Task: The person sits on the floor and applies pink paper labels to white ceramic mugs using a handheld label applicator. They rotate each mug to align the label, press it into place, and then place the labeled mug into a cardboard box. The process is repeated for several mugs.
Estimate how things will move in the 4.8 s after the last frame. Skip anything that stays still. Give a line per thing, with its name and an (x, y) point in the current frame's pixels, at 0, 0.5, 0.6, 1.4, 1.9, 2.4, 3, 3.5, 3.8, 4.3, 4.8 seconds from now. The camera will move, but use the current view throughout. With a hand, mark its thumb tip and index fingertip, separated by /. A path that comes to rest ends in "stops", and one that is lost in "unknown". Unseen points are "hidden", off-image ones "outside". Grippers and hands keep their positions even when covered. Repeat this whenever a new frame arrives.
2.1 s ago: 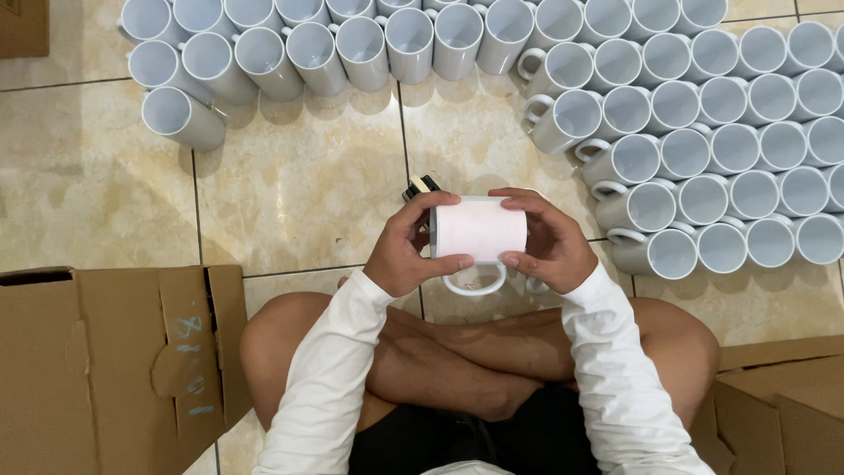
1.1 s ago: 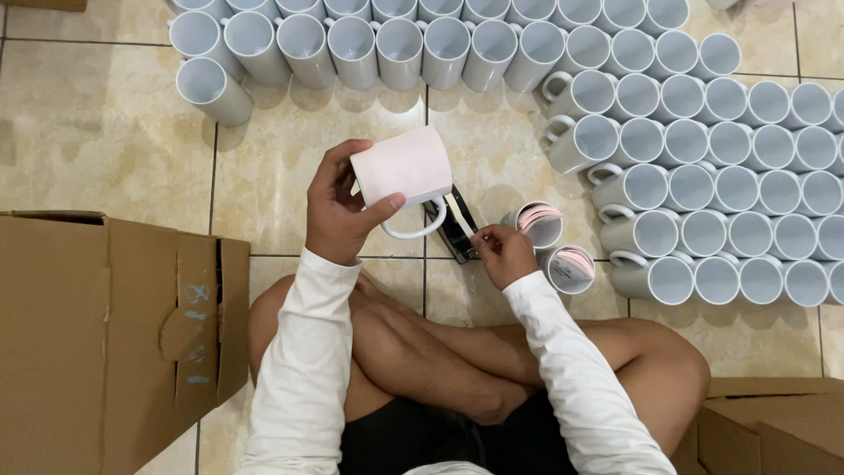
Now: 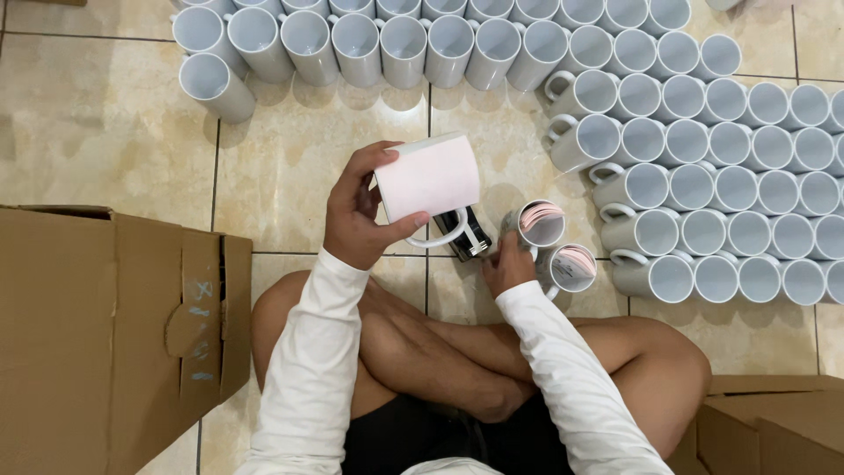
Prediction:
white mug wrapped in pink paper: (427, 178) (458, 197) (469, 206) (495, 239) (498, 248) (502, 246) (494, 238) (444, 183) (453, 188) (443, 184) (442, 183)
strip of tape: (485, 255) (514, 227) (517, 224) (522, 234) hidden hidden hidden hidden hidden hidden hidden
strip of tape: hidden hidden hidden hidden hidden hidden hidden (479, 241) (479, 243) (480, 246) (485, 259)
left hand: (431, 218)/(395, 156) (460, 239)/(447, 185) (471, 247)/(466, 196) (491, 272)/(508, 238) (492, 278)/(514, 247) (494, 278)/(517, 245) (489, 273)/(501, 230) (445, 216)/(412, 162) (452, 225)/(422, 167) (443, 219)/(410, 160) (443, 219)/(408, 159)
right hand: (486, 260)/(502, 251) (512, 235)/(518, 220) (523, 229)/(527, 216) (515, 238)/(516, 232) (518, 233)/(537, 207) (520, 234)/(540, 208) (500, 262)/(544, 195) (477, 249)/(482, 235) (479, 245)/(478, 241) (484, 255)/(488, 245) (485, 269)/(499, 256)

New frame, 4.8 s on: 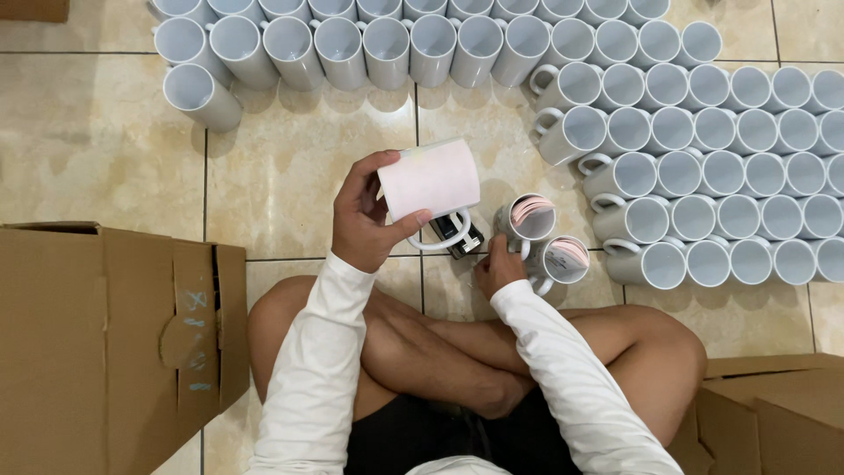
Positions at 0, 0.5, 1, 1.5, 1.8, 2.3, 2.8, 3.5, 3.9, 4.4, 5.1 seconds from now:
white mug wrapped in pink paper: (429, 182) (452, 189) (489, 208) (487, 211) (483, 209) (484, 213) (481, 209) (475, 211) (497, 202) (493, 192) (604, 311)
strip of tape: (479, 256) (482, 272) (495, 238) (493, 239) (492, 235) hidden hidden hidden hidden hidden hidden
left hand: (431, 217)/(394, 160) (458, 224)/(424, 170) (493, 239)/(476, 187) (494, 241)/(477, 191) (493, 241)/(473, 189) (491, 242)/(471, 191) (488, 235)/(464, 189) (488, 241)/(445, 167) (501, 257)/(466, 178) (492, 234)/(469, 177) (578, 355)/(588, 269)
right hand: (479, 266)/(493, 252) (483, 279)/(526, 275) (495, 238)/(540, 263) (492, 239)/(530, 251) (495, 234)/(519, 244) (495, 234)/(525, 223) (489, 239)/(528, 224) (489, 241)/(516, 223) (496, 241)/(512, 218) (491, 234)/(505, 217) (619, 343)/(607, 327)

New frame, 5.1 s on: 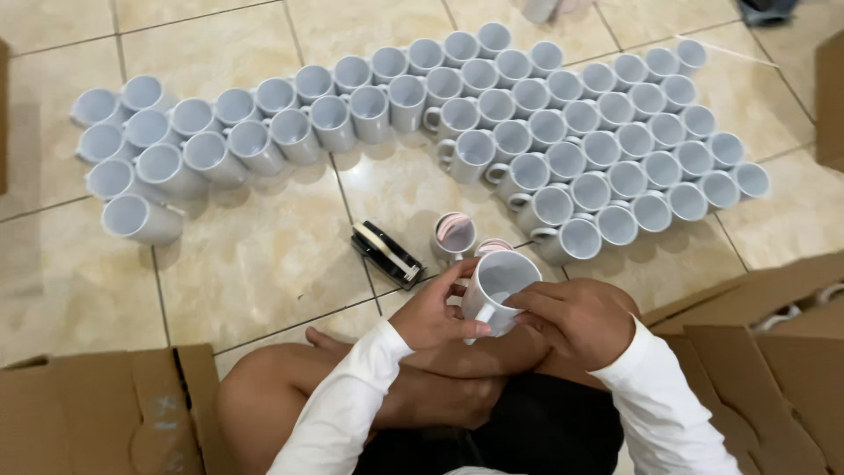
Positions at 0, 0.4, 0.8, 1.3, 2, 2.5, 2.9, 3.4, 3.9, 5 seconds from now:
white mug wrapped in pink paper: (501, 290) (696, 327) outside outside outside outside outside outside stops
cardboard box with dividers: (794, 363) (794, 363) (794, 363) (794, 363) (794, 363) (794, 363) (794, 363) (794, 363) outside outside
left hand: (493, 334)/(488, 261) (680, 386)/(678, 286) outside outside outside outside outside outside outside outside
right hand: (519, 313)/(509, 304) (709, 379)/(700, 347) outside outside outside outside outside outside outside outside

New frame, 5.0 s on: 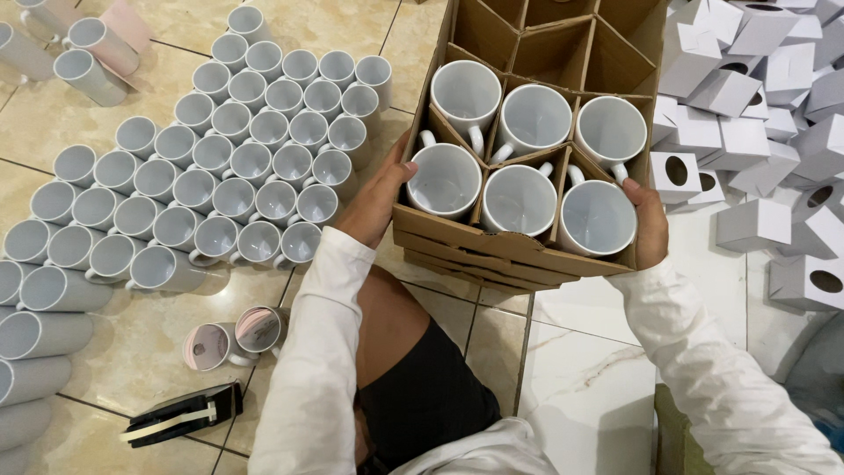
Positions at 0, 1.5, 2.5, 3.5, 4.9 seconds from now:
white ceramic mug: (161, 269) (161, 269) (129, 295) (137, 414) (109, 414)
pink paper label: hidden hidden hidden (184, 341) (98, 410)
left hand: (412, 165)/(407, 128) (119, 432)/(122, 412) (140, 308)/(137, 310) (106, 426)/(116, 412) (91, 427)/(99, 412)
right hand: (619, 184)/(604, 176) (162, 444)/(147, 408) (145, 312)/(127, 294) (197, 338)/(178, 329) (118, 439)/(109, 441)

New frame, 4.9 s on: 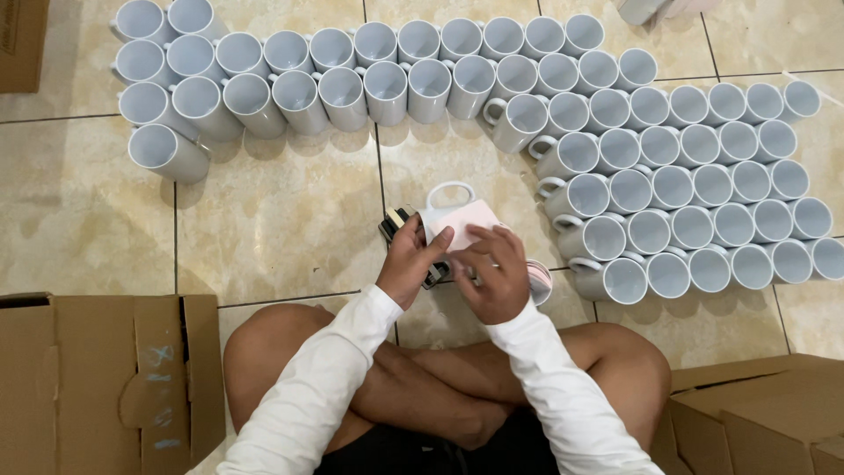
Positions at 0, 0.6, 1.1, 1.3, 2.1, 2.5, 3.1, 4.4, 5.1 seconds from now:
white ceramic mug: (455, 227) (464, 241) (469, 240) (469, 242) (474, 250) (474, 252) (475, 253) (466, 255) (394, 210)
pink paper label: (467, 224) (461, 244) (471, 244) (478, 245) (477, 253) (477, 255) (478, 256) (469, 258) (407, 209)
left hand: (451, 226)/(447, 213) (458, 247)/(452, 223) (459, 254)/(455, 224) (459, 260)/(432, 196) (464, 282)/(463, 228) (462, 289)/(461, 230) (460, 290)/(459, 230) (451, 291)/(447, 229) (404, 243)/(375, 188)
right hand: (454, 257)/(455, 255) (470, 262)/(477, 226) (474, 273)/(492, 234) (483, 275)/(500, 235) (485, 283)/(503, 242) (485, 286)/(502, 244) (486, 289)/(505, 243) (509, 274)/(506, 228) (437, 275)/(436, 265)

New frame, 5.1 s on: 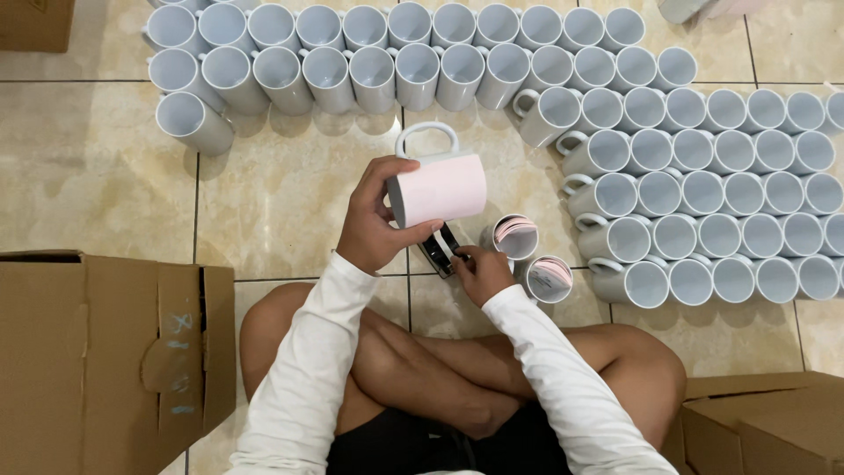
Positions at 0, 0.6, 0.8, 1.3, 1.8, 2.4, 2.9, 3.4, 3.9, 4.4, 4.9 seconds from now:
white ceramic mug: (437, 189) (420, 181) (422, 182) (423, 184) (438, 196) (462, 215) (476, 229) (482, 237) (485, 244) stops
pink paper label: (442, 191) (425, 181) (427, 182) (428, 183) (441, 199) (474, 223) (489, 241) (491, 252) (491, 260) stops
strip of tape: (450, 252) (450, 249) (450, 254) (455, 265) (465, 272) (508, 236) (524, 215) (515, 234) hidden hidden hidden
left hand: (436, 226)/(411, 167) (425, 212)/(394, 159) (426, 215)/(398, 161) (424, 218)/(398, 163) (436, 236)/(412, 177) (456, 250)/(453, 203) (470, 262)/(483, 228) (474, 268)/(492, 235) (474, 271)/(496, 244) (474, 276)/(499, 252) (475, 278)/(493, 243)
right hand: (457, 263)/(456, 253) (458, 256)/(458, 257) (459, 264)/(457, 262) (462, 274)/(480, 262) (464, 279)/(478, 266) (517, 230)/(515, 223) (539, 233)/(537, 231) (505, 232)/(506, 227) (504, 241)/(514, 219) (510, 239)/(528, 234) (502, 240)/(515, 225)

